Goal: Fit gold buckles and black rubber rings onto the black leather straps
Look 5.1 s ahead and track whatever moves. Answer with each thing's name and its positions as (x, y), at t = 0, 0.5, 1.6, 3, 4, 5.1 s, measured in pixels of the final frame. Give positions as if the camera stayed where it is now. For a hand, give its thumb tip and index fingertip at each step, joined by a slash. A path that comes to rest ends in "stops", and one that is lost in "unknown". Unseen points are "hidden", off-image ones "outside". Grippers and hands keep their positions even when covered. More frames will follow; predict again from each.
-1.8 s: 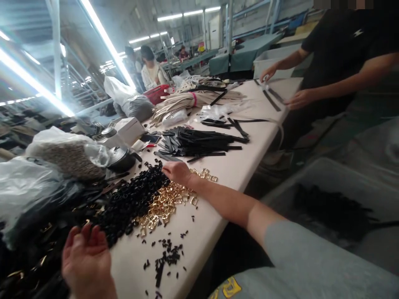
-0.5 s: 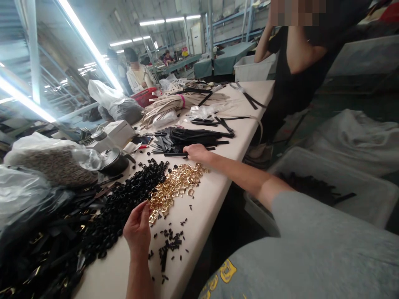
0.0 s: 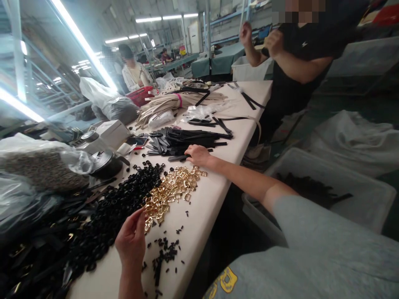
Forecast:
black leather strap: (179, 158) (176, 159) (143, 207) (145, 212) (142, 211) (146, 208)
right hand: (187, 159)/(187, 156) (182, 155)/(183, 157) (143, 211)/(141, 208) (143, 221)/(143, 216) (145, 215)/(147, 213) (144, 213)/(143, 213)

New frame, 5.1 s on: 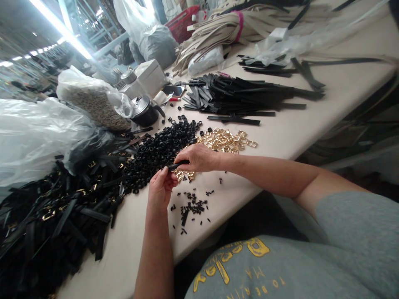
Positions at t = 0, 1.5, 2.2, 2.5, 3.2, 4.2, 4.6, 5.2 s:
black rubber ring: hidden hidden hidden hidden hidden hidden (170, 164) (162, 167)
left hand: (169, 167)/(170, 174) (169, 169)/(166, 163) (173, 168)/(173, 170) (170, 167)/(170, 170) (166, 167)/(167, 170) (153, 166)/(151, 165) (172, 167)/(166, 165) (158, 167)/(156, 163)

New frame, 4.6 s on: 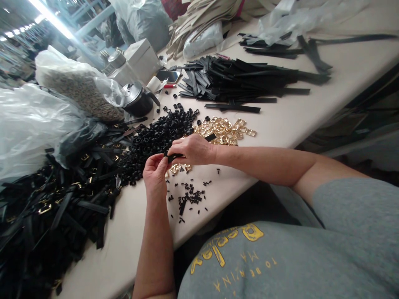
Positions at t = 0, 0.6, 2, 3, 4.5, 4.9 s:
black leather strap: (179, 155) (176, 153) (178, 151) (178, 157) (174, 143) (175, 144)
black rubber ring: (166, 154) (158, 158) (162, 158) (172, 160) hidden hidden
left hand: (168, 158)/(162, 156) (153, 158)/(151, 154) (161, 159)/(160, 162) (172, 162)/(168, 161) (149, 165)/(148, 166) (156, 165)/(154, 166)
right hand: (171, 162)/(170, 156) (174, 153)/(179, 154) (173, 153)/(177, 152) (174, 162)/(174, 158) (179, 145)/(176, 144) (179, 146)/(175, 145)

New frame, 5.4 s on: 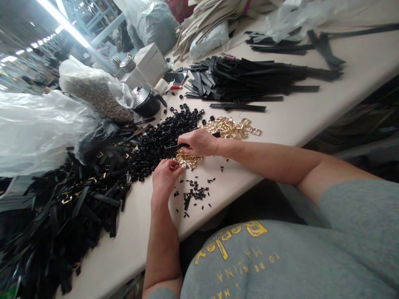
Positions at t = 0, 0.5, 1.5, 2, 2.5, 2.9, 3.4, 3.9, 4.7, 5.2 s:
gold buckle: hidden hidden hidden (176, 157) (170, 154) (173, 154) hidden hidden (164, 156) (164, 156)
left hand: (181, 168)/(179, 167) (182, 167)/(179, 168) (182, 164)/(182, 164) (176, 158)/(177, 159) (173, 157)/(168, 154) (174, 156)/(168, 155) (173, 156)/(171, 155) (175, 158)/(171, 156) (166, 156)/(163, 156) (166, 155)/(163, 156)
right hand: (183, 147)/(181, 147) (183, 148)/(182, 148) (183, 150)/(182, 149) (182, 147)/(182, 147) (183, 149)/(182, 150) (179, 151)/(177, 150) (178, 156)/(176, 155) (177, 157)/(173, 155) (181, 154)/(182, 157) (182, 157)/(182, 160)

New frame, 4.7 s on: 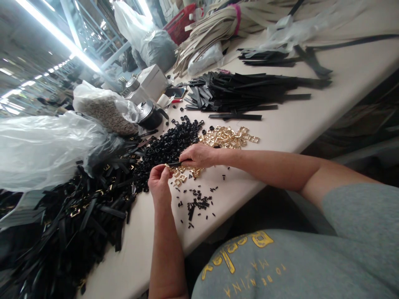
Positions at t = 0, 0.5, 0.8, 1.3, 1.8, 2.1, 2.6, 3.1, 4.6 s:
gold buckle: (167, 167) (167, 167) (169, 167) (173, 163) (173, 165) (176, 165) (178, 164) (171, 165) (179, 165)
left hand: (169, 166)/(166, 167) (169, 166)/(166, 166) (168, 165)/(167, 165) (175, 165)/(170, 162) (173, 164)/(170, 165) (177, 167)/(172, 167) (178, 167)/(176, 166) (171, 163)/(168, 166) (180, 168)/(177, 164)
right hand: (183, 164)/(184, 167) (184, 167)/(184, 170) (183, 166)/(185, 169) (182, 166)/(183, 169) (181, 170)/(185, 171) (179, 173)/(185, 172) (180, 169)/(188, 171) (182, 164)/(187, 167) (183, 168)/(186, 169)

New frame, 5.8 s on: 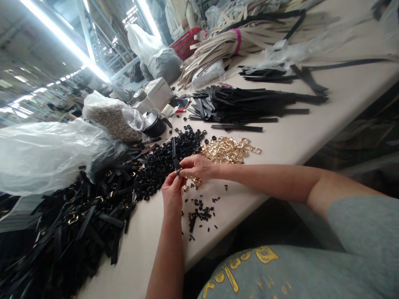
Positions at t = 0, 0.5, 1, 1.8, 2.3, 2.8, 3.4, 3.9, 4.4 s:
black leather strap: (175, 156) (164, 152) (167, 155) (165, 162) (164, 165) (168, 167) (166, 166) (161, 168) (160, 173)
black rubber ring: hidden hidden hidden (172, 178) (174, 176) (179, 174) (181, 174) (178, 171) (178, 174)
left hand: (181, 174)/(179, 172) (173, 173)/(173, 173) (161, 184)/(161, 184) (172, 176)/(170, 179) (173, 174)/(171, 177) (178, 176)/(175, 174) (184, 176)/(181, 172) (167, 172)/(167, 174) (177, 174)/(176, 177)
right hand: (178, 174)/(179, 173) (180, 165)/(182, 168) (181, 165)/(185, 167) (181, 171)/(184, 173) (181, 174)/(184, 177) (186, 176)/(188, 179) (188, 179)/(183, 180) (182, 175)/(185, 176) (182, 175)/(185, 177)

